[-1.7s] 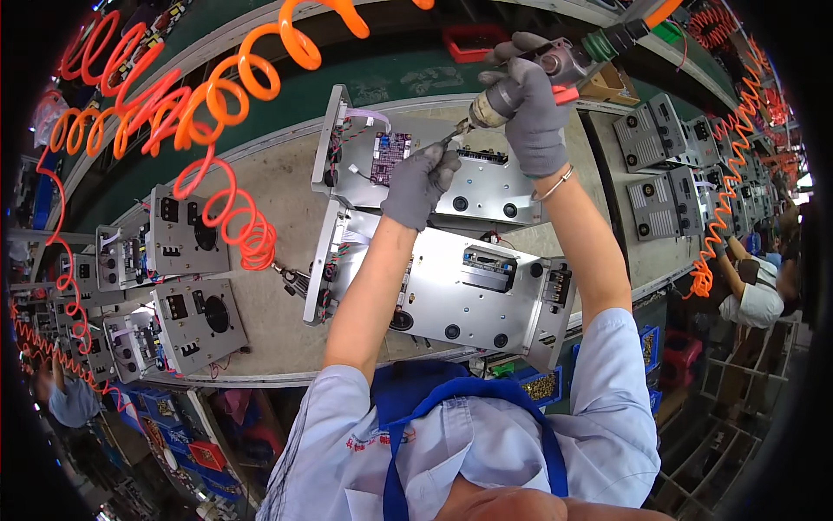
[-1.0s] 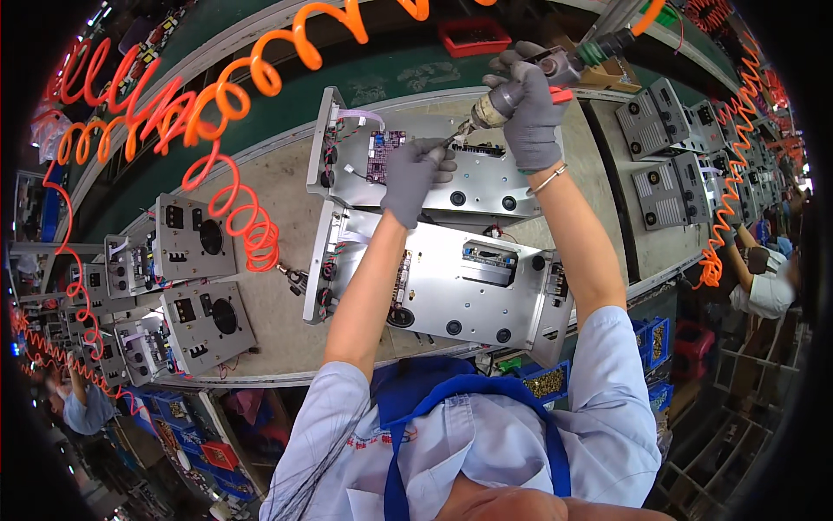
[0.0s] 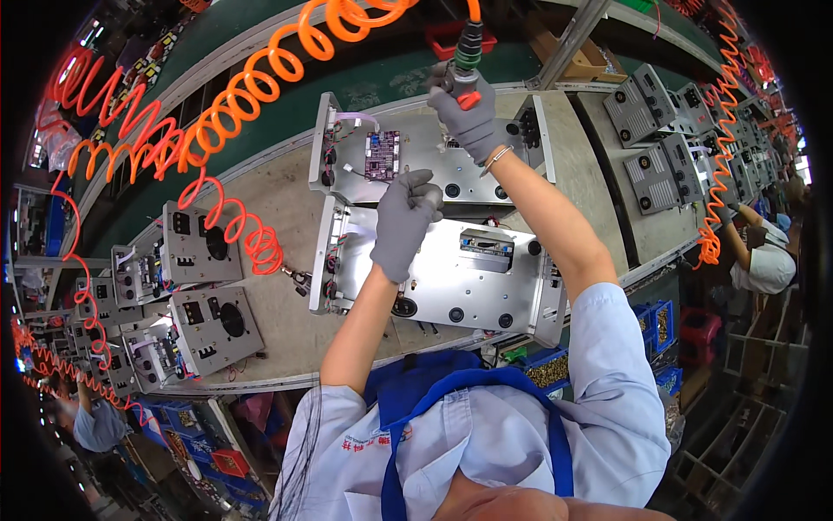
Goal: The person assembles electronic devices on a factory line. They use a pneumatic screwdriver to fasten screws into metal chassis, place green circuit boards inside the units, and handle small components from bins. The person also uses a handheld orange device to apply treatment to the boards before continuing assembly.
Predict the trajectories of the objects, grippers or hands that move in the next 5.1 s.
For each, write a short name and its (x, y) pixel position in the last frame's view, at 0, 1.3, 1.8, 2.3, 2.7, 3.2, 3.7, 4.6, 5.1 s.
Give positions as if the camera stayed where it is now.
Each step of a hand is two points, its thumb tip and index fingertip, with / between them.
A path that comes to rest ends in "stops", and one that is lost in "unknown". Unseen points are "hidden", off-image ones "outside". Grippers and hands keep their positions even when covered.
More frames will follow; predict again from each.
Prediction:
pneumatic screwdriver with green collar and red lever: (461, 81) (263, 9) (199, 28) outside hidden hidden hidden hidden hidden
green circuit board with black capacitors: hidden hidden hidden (559, 456) (570, 455) (541, 443) (528, 431) (414, 326) (410, 320)
green circuit board with black capacitors: hidden hidden hidden hidden hidden (550, 469) (601, 455) (471, 329) (491, 235)
left hand: (436, 191)/(429, 177) (216, 7)/outside (208, 15)/(218, 11) outside (576, 446)/(580, 425) (533, 457)/(543, 432) (505, 432)/(552, 413) (383, 338)/(421, 307) (389, 344)/(419, 294)
right hand: (433, 91)/(437, 75) (309, 3)/outside (680, 250)/(700, 227) (586, 452)/(601, 454) (573, 452)/(573, 450) (536, 468)/(559, 472) (593, 467)/(601, 450) (501, 346)/(483, 294) (506, 269)/(504, 215)

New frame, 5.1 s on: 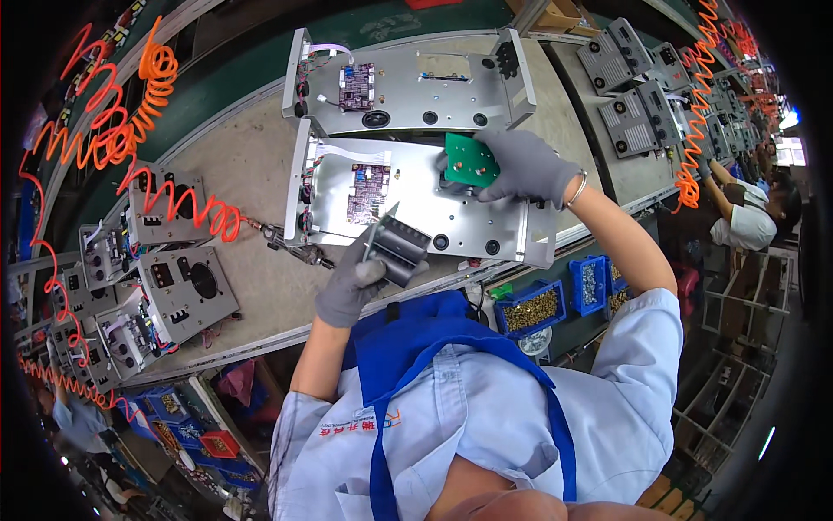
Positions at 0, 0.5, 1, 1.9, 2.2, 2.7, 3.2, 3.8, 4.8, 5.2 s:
green circuit board with black capacitors: (394, 244) (416, 253) (436, 213) (440, 53) (436, 65) (436, 65) (450, 73) stops
left hand: (375, 266)/(401, 219) (424, 292)/(407, 237) (441, 245)/(416, 174) (346, 178)/(281, 140) (345, 177)/(285, 144) (339, 178)/(288, 142) (221, 224)/(231, 167) (318, 392)/(321, 386) (223, 438)/(222, 434) (201, 426)/(201, 419)
right hand: (490, 193)/(484, 140) (478, 205)/(479, 159) (462, 240)/(422, 170) (461, 71)/(447, 39) (455, 81)/(442, 49) (457, 82)/(443, 51) outside (366, 357)/(343, 338) (250, 400)/(239, 384) (181, 401)/(187, 397)

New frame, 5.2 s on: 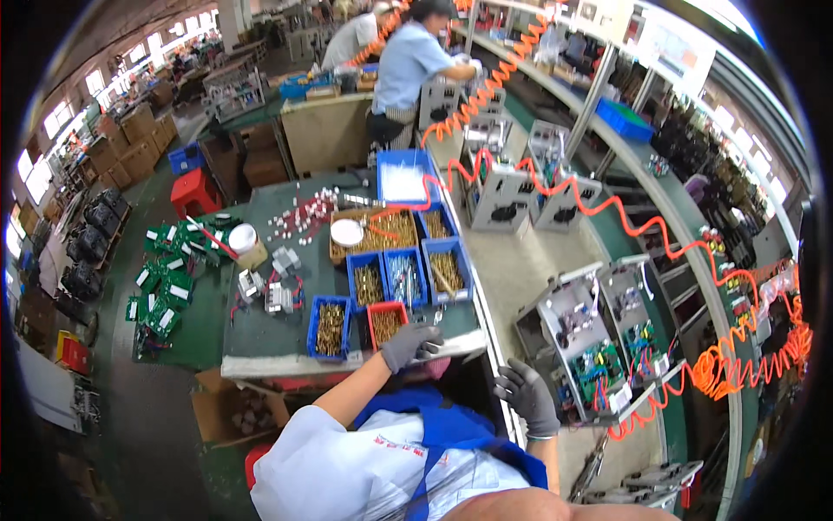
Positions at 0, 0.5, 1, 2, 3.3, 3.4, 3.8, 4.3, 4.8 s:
left hand: (434, 329)/(439, 331) (396, 250)/(404, 251) (491, 360)/(497, 363) outside (494, 404)/(503, 411) (484, 380)/(496, 386) (462, 313)/(474, 313) (448, 281)/(458, 286) (396, 241)/(400, 249)
right hand: (527, 371)/(512, 364) (559, 378)/(550, 372) (529, 462)/(526, 454) outside (491, 412)/(495, 407) (481, 386)/(484, 381) (471, 309)/(474, 299) (458, 285)/(458, 276) (509, 257)/(497, 252)

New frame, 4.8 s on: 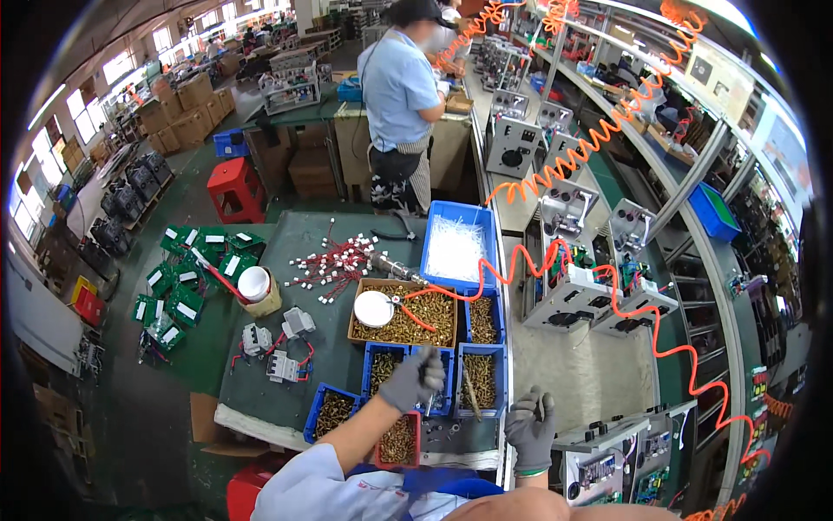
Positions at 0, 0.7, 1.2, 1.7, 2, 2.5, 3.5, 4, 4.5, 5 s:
left hand: (426, 344)/(429, 356) (461, 378)/(453, 387) (547, 477)/(547, 491) outside outside unknown
right hand: (552, 396)/(541, 387) (527, 514)/(519, 503) outside unknown

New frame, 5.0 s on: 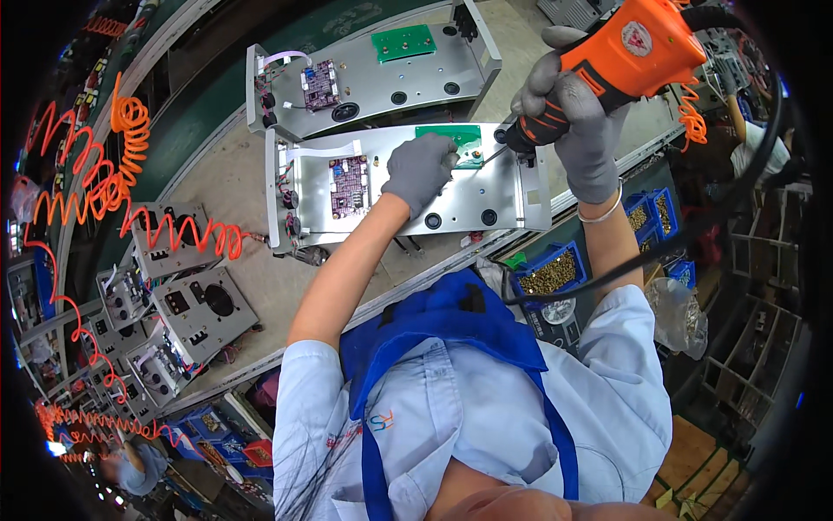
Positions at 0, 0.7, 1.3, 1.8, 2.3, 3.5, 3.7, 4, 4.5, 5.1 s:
orange electric screwdriver: (599, 76) (634, 205) (646, 197) (532, 93) (467, 61) (630, 272) (668, 264) (641, 196) (511, 26) (454, 2)
left hand: (453, 157)/(451, 153) (401, 198)/(418, 196) (394, 194)/(419, 191) (406, 217)/(421, 205) (422, 229)/(428, 216) (389, 223)/(407, 209) (386, 203)/(411, 201) (394, 186)/(416, 186) (406, 195)/(423, 184) (418, 196)/(431, 189)
right hand: (557, 82)/(546, 35) (701, 210)/(660, 90) (696, 206)/(663, 87) (526, 96)/(503, 31) (488, 90)/(464, 59) (729, 221)/(695, 107) (735, 263)/(729, 144) (724, 229)/(711, 104) (511, 41)/outside (441, 21)/outside

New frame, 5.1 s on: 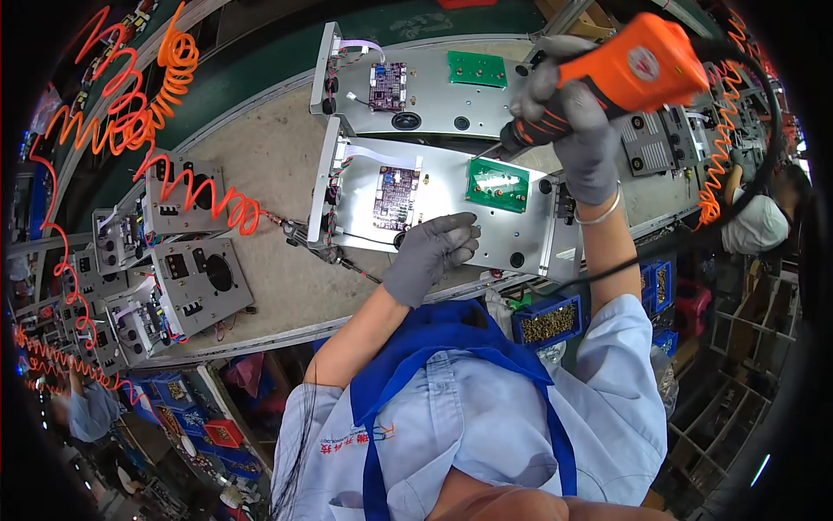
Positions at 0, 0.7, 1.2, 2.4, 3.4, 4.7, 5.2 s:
orange electric screwdriver: (603, 89) (708, 284) (712, 303) (661, 113) (721, 200) (595, 6) (589, 10)
left hand: (461, 225)/(471, 220) (429, 200)/(444, 202) (472, 208)/(486, 211) (478, 209)/(489, 213) (470, 139)/(481, 143) (478, 94)/(468, 63) (493, 82)/(472, 68)
right hand: (564, 85)/(553, 46) (725, 320)/(749, 204) (727, 340)/(751, 258) (631, 112)/(625, 81) (757, 244)/(759, 147) outside (581, 12)/(564, 3)

